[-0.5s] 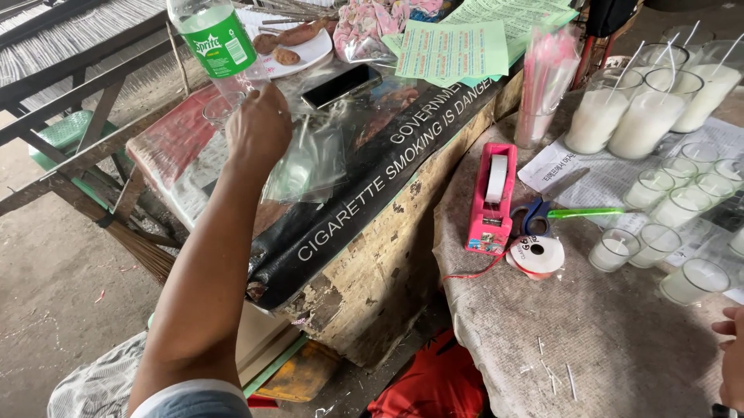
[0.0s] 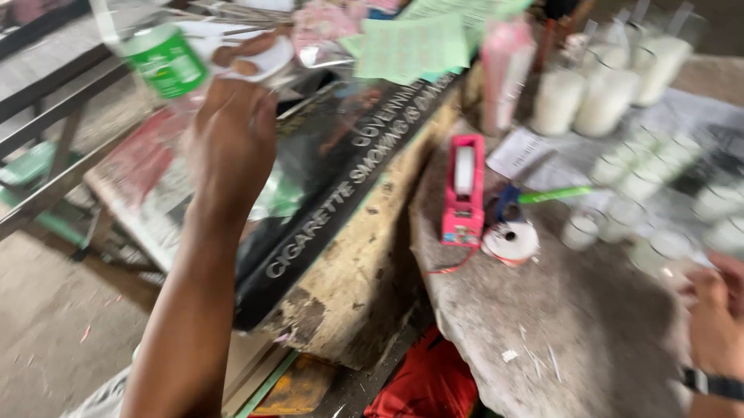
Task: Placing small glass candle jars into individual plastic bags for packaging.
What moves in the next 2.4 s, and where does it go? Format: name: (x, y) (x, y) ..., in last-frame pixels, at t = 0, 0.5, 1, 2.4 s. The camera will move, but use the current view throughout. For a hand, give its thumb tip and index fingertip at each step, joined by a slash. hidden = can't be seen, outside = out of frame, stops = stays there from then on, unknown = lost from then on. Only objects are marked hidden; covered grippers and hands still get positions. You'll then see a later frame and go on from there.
small glass candle jar: hidden outside outside (576, 296)
small clear plastic bag: (244, 77) (553, 335) (554, 329) (532, 245)
left hand: (267, 98)/(267, 100) (539, 346)/(538, 341) (539, 352)/(537, 334) (516, 248)/(514, 246)
right hand: (700, 276)/(706, 261) (739, 281)/outside outside (633, 290)/(569, 262)

